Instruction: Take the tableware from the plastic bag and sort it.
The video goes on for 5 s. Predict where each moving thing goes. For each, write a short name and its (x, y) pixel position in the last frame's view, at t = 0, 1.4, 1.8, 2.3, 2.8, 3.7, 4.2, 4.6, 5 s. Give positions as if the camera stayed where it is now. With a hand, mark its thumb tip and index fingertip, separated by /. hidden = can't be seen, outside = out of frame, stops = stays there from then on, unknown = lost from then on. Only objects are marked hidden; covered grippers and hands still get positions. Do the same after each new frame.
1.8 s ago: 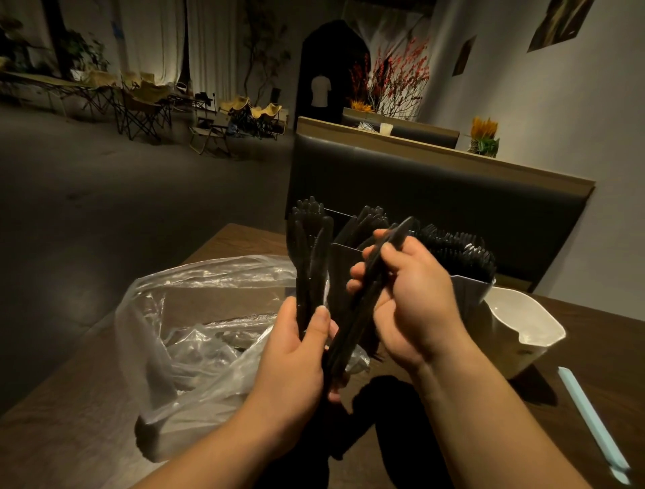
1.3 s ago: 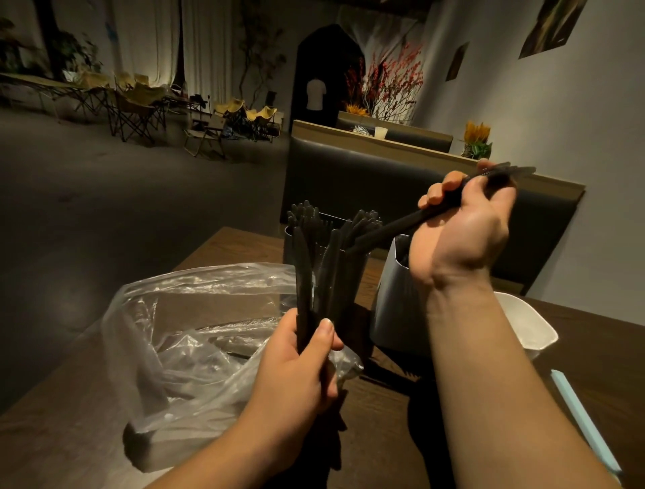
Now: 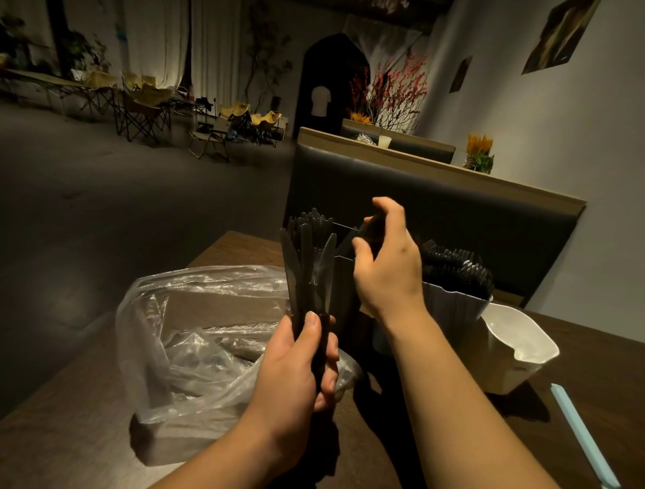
bunch of black plastic knives: (322, 282) (419, 249) (361, 275) (458, 252) (372, 286) (405, 308) (465, 226) (431, 205) (369, 232)
bunch of black plastic forks: (306, 302) (331, 317) (333, 312) (332, 314) (332, 315) (301, 297) (308, 294) (312, 296) (313, 294)
left hand: (317, 312)/(331, 332) (343, 331)/(354, 337) (355, 331)/(358, 337) (341, 333)/(354, 333) (355, 331)/(357, 340) (303, 297)/(327, 328) (308, 305)/(331, 318) (308, 309)/(332, 325) (311, 307)/(335, 327)
right hand: (357, 240)/(375, 197) (396, 245)/(395, 239) (328, 272)/(350, 296) (454, 219)/(440, 223) (333, 283)/(344, 300) (337, 304)/(353, 310) (461, 179)/(442, 179) (433, 143)/(415, 182) (372, 187)/(375, 183)

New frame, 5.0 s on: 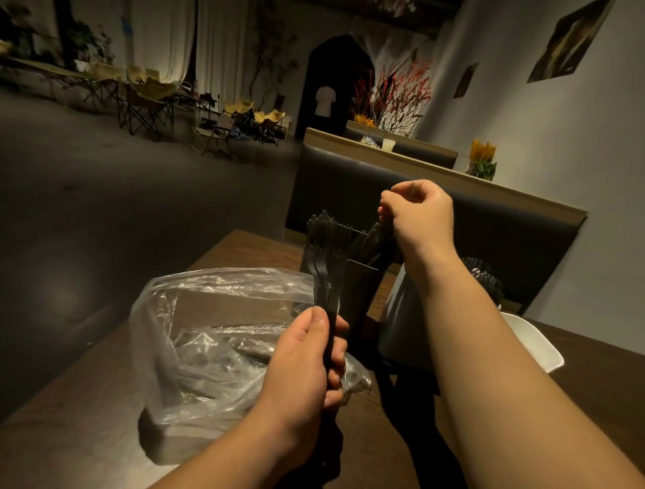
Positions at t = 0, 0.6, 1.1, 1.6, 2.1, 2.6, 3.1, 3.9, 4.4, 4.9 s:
clear plastic bag: (217, 348) (217, 348) (217, 348) (217, 348) (217, 348) (217, 348) (273, 369) (279, 378) (279, 388) (279, 392)
bunch of black plastic forks: (326, 297) (377, 330) (379, 327) (544, 266) (505, 271) (488, 275) hidden hidden hidden hidden
left hand: (324, 310)/(348, 331) (368, 341)/(389, 371) (389, 357)/(388, 374) (387, 366)/(388, 390) (391, 368)/(389, 391) (389, 368)/(394, 397) (297, 318)/(326, 327) (276, 393)/(254, 394) (263, 409)/(267, 385) (264, 409)/(286, 369)
right hand: (386, 192)/(389, 188) (389, 286)/(381, 272) (395, 286)/(388, 279) (599, 243)/(618, 225) (546, 258)/(561, 224) (495, 282)/(487, 243) (359, 309)/(338, 301) (317, 393)/(305, 352) (295, 410)/(296, 400) (299, 402)/(297, 373)

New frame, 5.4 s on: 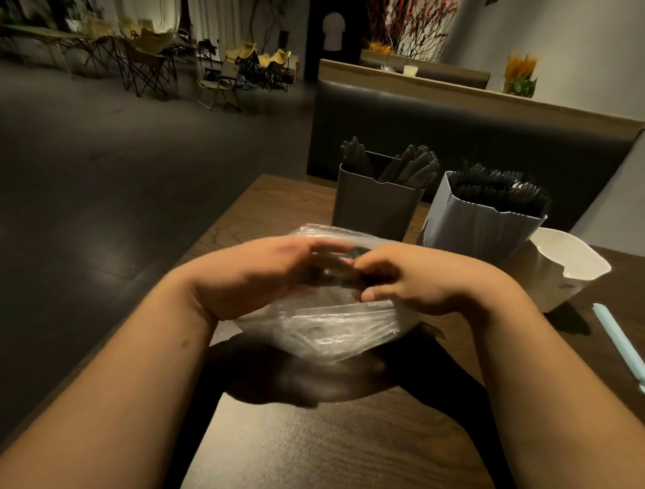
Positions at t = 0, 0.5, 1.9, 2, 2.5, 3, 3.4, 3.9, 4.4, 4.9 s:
clear plastic bag: (328, 308) (345, 288) (303, 266) stops
small clear plastic spoon: hidden (441, 138) (438, 259) (461, 258) (624, 252) hidden hidden hidden hidden hidden
single black plastic fork: hidden (460, 126) (425, 254) (432, 258) (439, 273) (441, 270) (456, 245) (596, 175) hidden hidden
single black plastic knife: hidden (441, 179) (410, 273) (416, 277) (425, 287) (426, 282) (423, 273) (423, 276) (421, 260) (446, 183)
left hand: (332, 262)/(354, 253) (345, 247)/(356, 262) (431, 267)/(442, 276) (436, 271)/(446, 278) (432, 284)/(453, 287) (435, 280)/(449, 291) (435, 267)/(444, 275) (428, 274)/(440, 284) (427, 265)/(440, 255) (383, 243)/(390, 253)
right hand: (358, 297)/(346, 293) (423, 168)/(410, 166) (437, 250)/(441, 241) (462, 243)/(467, 230) outside (589, 238)/(584, 238) (474, 197)/(494, 162) outside (499, 180)/(498, 180) (502, 128)/(521, 97)

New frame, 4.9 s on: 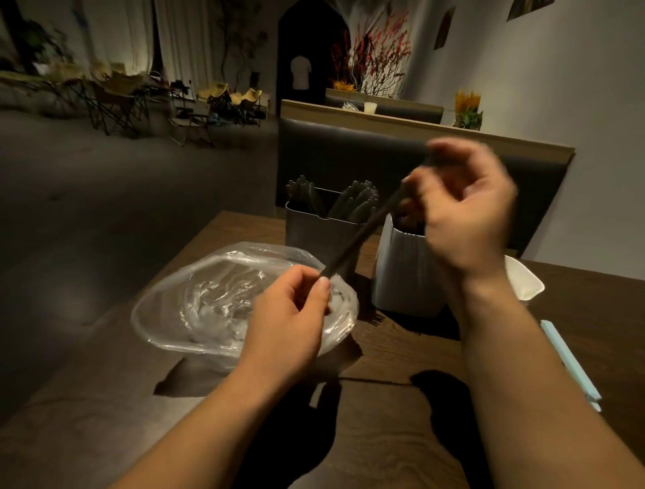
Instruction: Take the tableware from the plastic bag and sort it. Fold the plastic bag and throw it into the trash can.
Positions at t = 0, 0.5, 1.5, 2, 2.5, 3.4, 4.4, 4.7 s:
clear plastic bag: (232, 300) (252, 304) (280, 341) (351, 395) (365, 383) (382, 385) (346, 360) (346, 360)
single black plastic knife: (375, 220) (348, 204) hidden hidden hidden hidden hidden hidden
left hand: (322, 280)/(330, 290) (340, 362)/(328, 319) (310, 331)/(287, 295) unknown
right hand: (416, 170)/(429, 142) (350, 180)/(353, 163) (332, 368)/(335, 320) (383, 333)/(391, 360) (407, 316)/(407, 341) (422, 334)/(394, 301) (331, 180)/(376, 164) (359, 149)/(351, 171)

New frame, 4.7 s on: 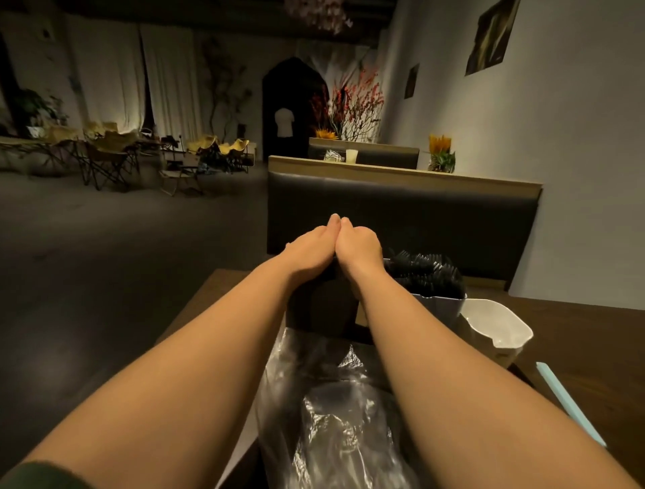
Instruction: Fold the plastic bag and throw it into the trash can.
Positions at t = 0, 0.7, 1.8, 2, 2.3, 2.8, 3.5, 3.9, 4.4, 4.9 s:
clear plastic bag: (338, 418) (338, 418) (444, 464) (432, 472) outside (391, 446) (377, 450) outside outside (369, 465)
left hand: (338, 213)/(343, 233) (325, 203)/(339, 213) (395, 425)/(380, 385) (371, 395)/(345, 371) outside (263, 394)/(267, 389) (211, 441)/(187, 469) (308, 338)/(301, 376) (323, 395)/(329, 357) (223, 383)/(237, 342)
right hand: (345, 215)/(339, 233) (434, 228)/(434, 232) (496, 324)/(485, 315) (446, 402)/(453, 408) (490, 408)/(521, 439) (479, 379)/(479, 411) (477, 391)/(483, 388) (472, 423)/(447, 392) (474, 432)/(445, 394) (476, 421)/(475, 351)

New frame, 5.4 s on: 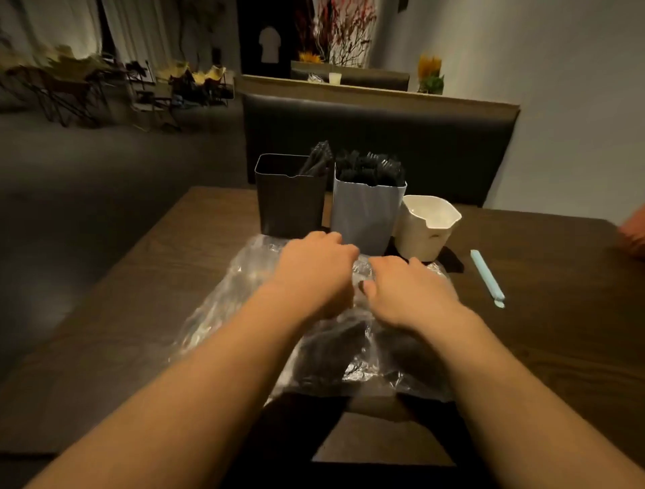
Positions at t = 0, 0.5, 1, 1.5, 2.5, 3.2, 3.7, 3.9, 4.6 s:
clear plastic bag: (338, 333) (332, 326) (335, 342) (320, 338) (323, 333) (328, 319) (325, 320) (323, 321) (318, 332)
left hand: (339, 268)/(346, 253) (299, 292)/(281, 262) (346, 275)/(333, 252) (269, 265)/(259, 246) (213, 299)/(210, 302) (216, 279)/(234, 259) (207, 278)/(213, 276) (204, 272)/(217, 279) (323, 289)/(311, 254)
right hand: (366, 277)/(370, 263) (342, 320)/(353, 280) (352, 276)/(370, 256) (358, 274)/(374, 260) (420, 302)/(432, 313) (441, 283)/(427, 266) (451, 303)/(444, 296) (456, 285)/(433, 288) (403, 334)/(398, 267)

